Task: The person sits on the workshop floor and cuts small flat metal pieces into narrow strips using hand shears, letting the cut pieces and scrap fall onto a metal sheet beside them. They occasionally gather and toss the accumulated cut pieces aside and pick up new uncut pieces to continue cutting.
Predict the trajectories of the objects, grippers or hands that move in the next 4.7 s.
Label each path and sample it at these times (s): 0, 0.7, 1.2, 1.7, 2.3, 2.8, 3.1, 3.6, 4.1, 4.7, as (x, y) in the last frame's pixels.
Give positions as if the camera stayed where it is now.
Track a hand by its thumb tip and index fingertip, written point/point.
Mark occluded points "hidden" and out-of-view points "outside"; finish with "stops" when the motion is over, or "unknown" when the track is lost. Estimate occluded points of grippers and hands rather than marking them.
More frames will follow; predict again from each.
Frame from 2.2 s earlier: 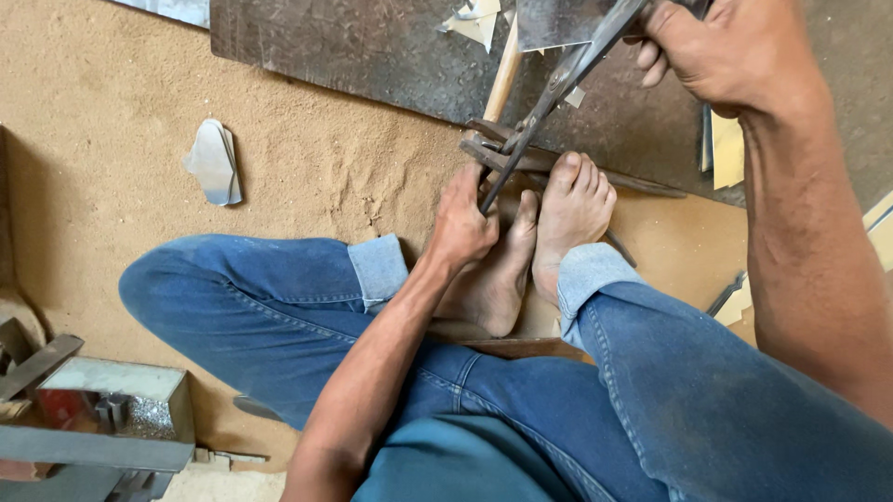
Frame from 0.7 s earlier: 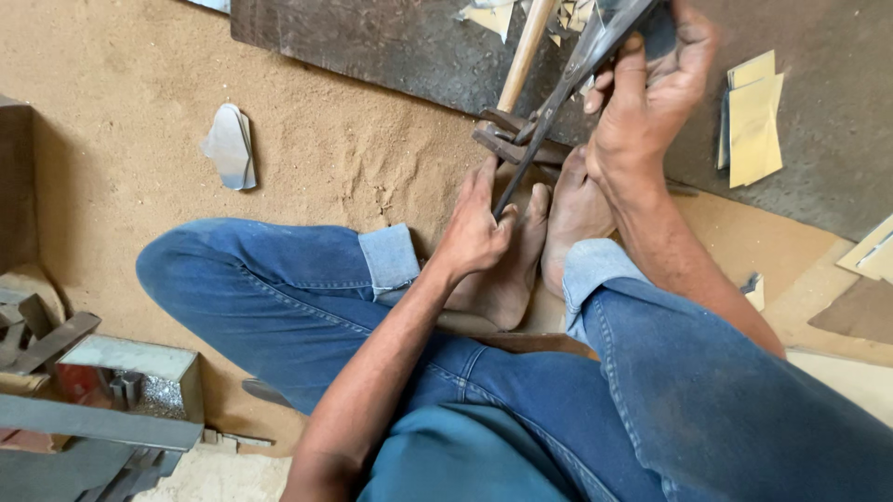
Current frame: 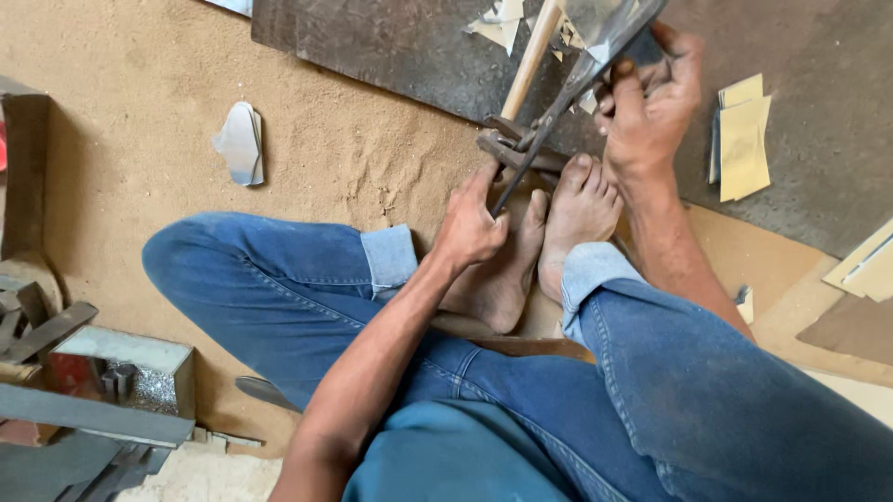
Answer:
long iron hand shears: (569, 92) (589, 74) (614, 51) (614, 51) (614, 51) (561, 86) (565, 92) stops
small metal sheet piece with dark blue template: (628, 39) outside (774, 76) (692, 146) (606, 175) (674, 72) (627, 97) (620, 90) stops
left hand: (504, 215)/(489, 161) (695, 28)/outside (666, 89)/(718, 0) (620, 148)/(675, 83) (572, 176)/(621, 83) (502, 193)/(491, 173) (504, 220)/(502, 194) (508, 218)/(486, 162) (510, 220)/(487, 162) (503, 221)/(487, 165)
right hand: (621, 60)/(645, 37) (735, 35)/outside (777, 119)/(805, 84) (703, 180)/(708, 130) (601, 178)/(570, 170) (666, 57)/(661, 50) (620, 71)/(616, 65) (607, 80)/(608, 74) stops

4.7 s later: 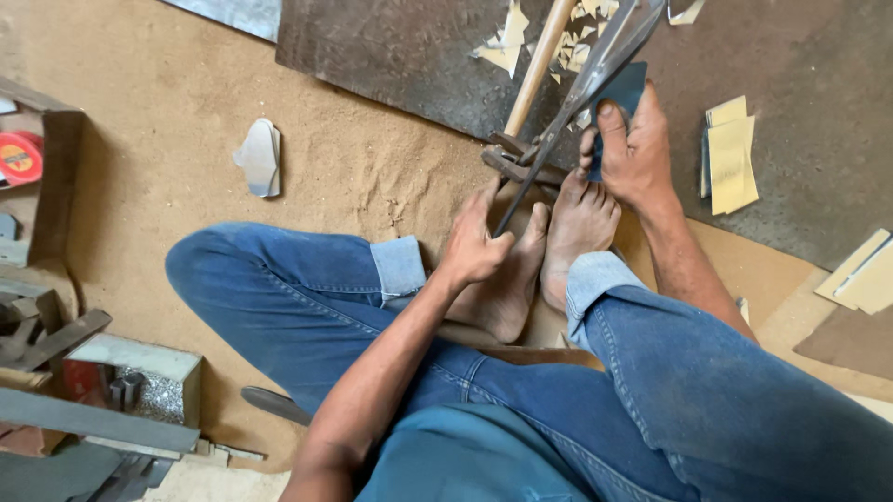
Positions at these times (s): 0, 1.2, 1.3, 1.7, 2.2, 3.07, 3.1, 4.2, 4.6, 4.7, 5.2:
long iron hand shears: (564, 117) (568, 83) (568, 83) (568, 83) (568, 83) (564, 109) (564, 108) (556, 107) (570, 104) stops
small metal sheet piece with dark blue template: (615, 105) (576, 139) (575, 139) (577, 130) (582, 133) (626, 108) (626, 108) (635, 108) (598, 156) (594, 158) (586, 162)
left hand: (505, 234)/(490, 181) (551, 140)/(555, 126) (553, 138)/(555, 129) (558, 126)/(566, 108) (555, 123)/(562, 104) (507, 230)/(500, 197) (507, 230)/(500, 197) (510, 216)/(487, 175) (568, 162)/(561, 117) (573, 155)/(568, 127) (561, 151)/(553, 160)
right hand: (602, 101)/(605, 94) (571, 169)/(608, 104) (569, 166)/(603, 106) (576, 131)/(576, 97) (576, 132)/(572, 107) (620, 92)/(622, 81) (619, 92)/(622, 83) (631, 98)/(632, 85) (599, 161)/(588, 142) (595, 166)/(585, 148) (639, 145)/(670, 105)

